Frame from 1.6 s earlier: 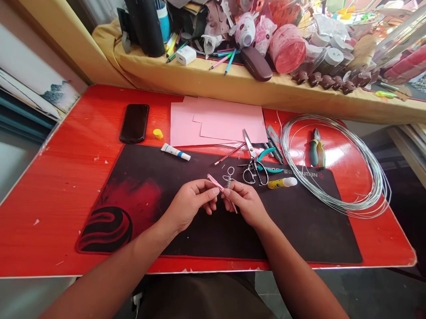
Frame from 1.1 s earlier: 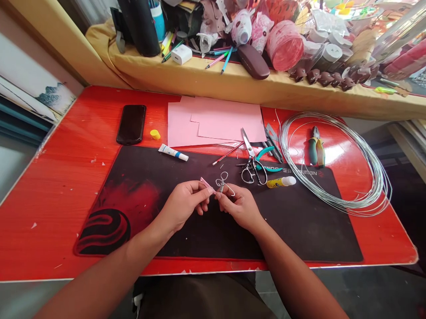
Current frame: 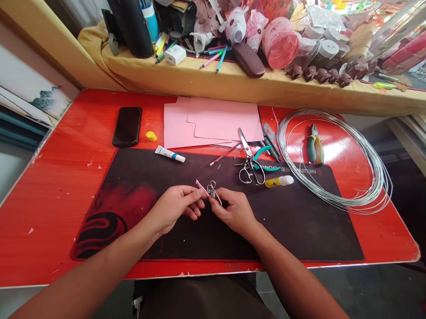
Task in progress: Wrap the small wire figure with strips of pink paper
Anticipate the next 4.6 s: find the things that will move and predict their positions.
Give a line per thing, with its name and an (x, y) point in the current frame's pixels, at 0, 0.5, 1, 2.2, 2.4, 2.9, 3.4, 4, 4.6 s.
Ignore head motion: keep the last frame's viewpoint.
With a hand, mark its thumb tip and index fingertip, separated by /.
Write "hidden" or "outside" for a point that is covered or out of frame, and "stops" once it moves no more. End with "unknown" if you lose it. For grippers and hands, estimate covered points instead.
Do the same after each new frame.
left hand: (209, 190)/(207, 198) (212, 193)/(203, 199) (209, 188)/(201, 197) (206, 186)/(201, 195) (205, 187)/(200, 196) (200, 184)/(203, 186) stops

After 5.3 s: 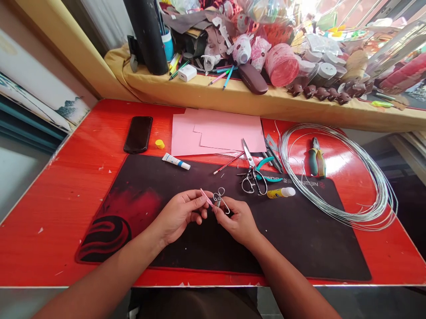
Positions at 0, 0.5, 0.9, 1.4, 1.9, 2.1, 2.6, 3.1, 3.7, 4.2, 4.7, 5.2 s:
small wire figure with pink paper strip: (216, 201) (215, 201) (222, 198) (226, 197) stops
left hand: (209, 197)/(212, 196) (210, 193)/(209, 198) (214, 196)/(215, 196) (220, 192)/(219, 193) (223, 195)/(222, 197) (224, 195)/(222, 196) (223, 196)/(221, 198) (222, 196)/(221, 195) (222, 191)/(219, 192) (224, 192)/(220, 194) (223, 193)/(219, 192) (217, 188)/(216, 192)
right hand: (215, 207)/(219, 219) (215, 207)/(220, 219) (218, 202)/(222, 213) (222, 199)/(224, 210) stops

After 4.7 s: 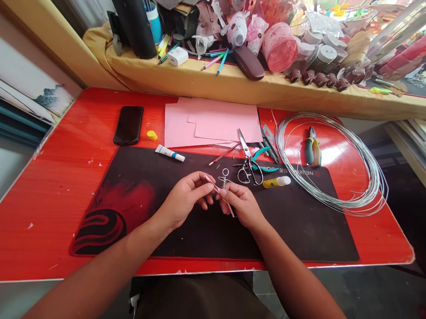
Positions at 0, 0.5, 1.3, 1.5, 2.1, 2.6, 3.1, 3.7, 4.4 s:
small wire figure with pink paper strip: (222, 188) (222, 188) (224, 189) (224, 189) (225, 187) (237, 210) (263, 216) (236, 191) (227, 192)
yellow glue stick: (276, 183) (276, 183) (276, 183) (276, 183) (276, 183) (276, 183) (265, 175) (206, 202) (205, 198)
silver metal scissors: (248, 157) (248, 157) (248, 157) (248, 157) (248, 157) (248, 157) (250, 155) (238, 158) (238, 158)
left hand: (218, 184)/(214, 183) (212, 179)/(211, 182) (216, 178)/(216, 179) (217, 177)/(215, 180) (208, 169)/(212, 170) (257, 183)/(259, 171) (272, 180)/(268, 176) (216, 206)/(217, 193) (207, 197)/(210, 191)
right hand: (219, 189)/(218, 200) (219, 190)/(219, 201) (222, 188)/(220, 200) (222, 188)/(221, 200) (223, 187)/(221, 199) (237, 213)/(232, 225) (264, 219)/(257, 231) (234, 189)/(229, 201) (223, 192)/(223, 204)

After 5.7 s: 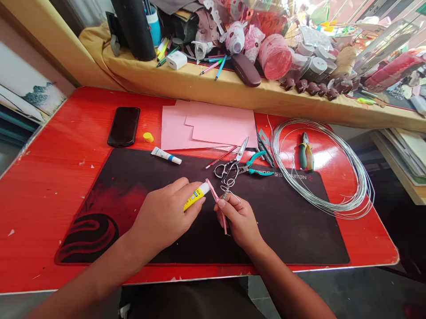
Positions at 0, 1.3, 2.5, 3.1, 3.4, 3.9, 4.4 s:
yellow glue stick: (196, 197) (201, 205) (197, 202) (189, 169) (188, 173) (184, 177) (184, 177)
left hand: (198, 195)/(201, 189) (203, 206)/(206, 198) (200, 201)/(203, 192) (193, 173)/(192, 167) (193, 175)/(190, 170) (195, 181)/(188, 161) (204, 201)/(209, 197)
right hand: (217, 198)/(217, 211) (218, 200)/(217, 213) (216, 201)/(216, 214) (223, 195)/(221, 208) (225, 191)/(224, 205) (222, 194)/(222, 208) (224, 195)/(223, 209)

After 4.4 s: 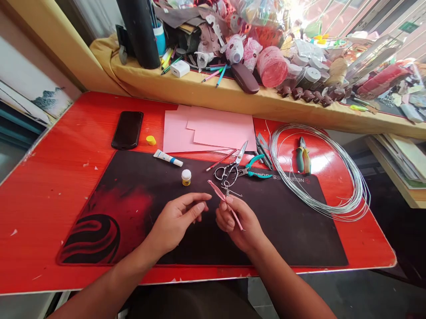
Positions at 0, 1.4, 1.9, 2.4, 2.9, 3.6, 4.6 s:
left hand: (206, 201)/(211, 198) (219, 200)/(214, 208) (220, 200)/(215, 207) (216, 197)/(217, 196) (216, 198)/(217, 197) (215, 197)/(211, 204) (215, 202)/(216, 200)
right hand: (225, 196)/(224, 209) (222, 203)/(216, 217) (217, 203)/(216, 214) (220, 203)/(220, 215) (218, 203)/(218, 214) (217, 205)/(221, 218) (218, 206)/(219, 218)

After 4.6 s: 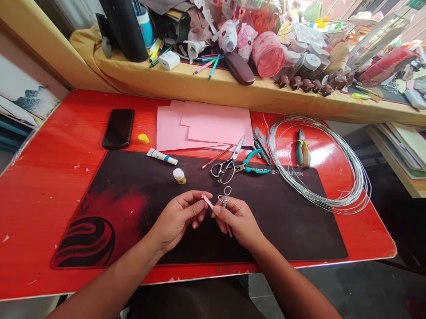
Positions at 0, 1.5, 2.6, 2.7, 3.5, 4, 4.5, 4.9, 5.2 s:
left hand: (209, 201)/(211, 199) (208, 201)/(208, 200) (208, 201)/(207, 203) (208, 201)/(207, 201) (211, 205)/(209, 211) (210, 205)/(211, 211) (206, 202)/(208, 207) (202, 202)/(204, 192) (201, 199)/(202, 200)

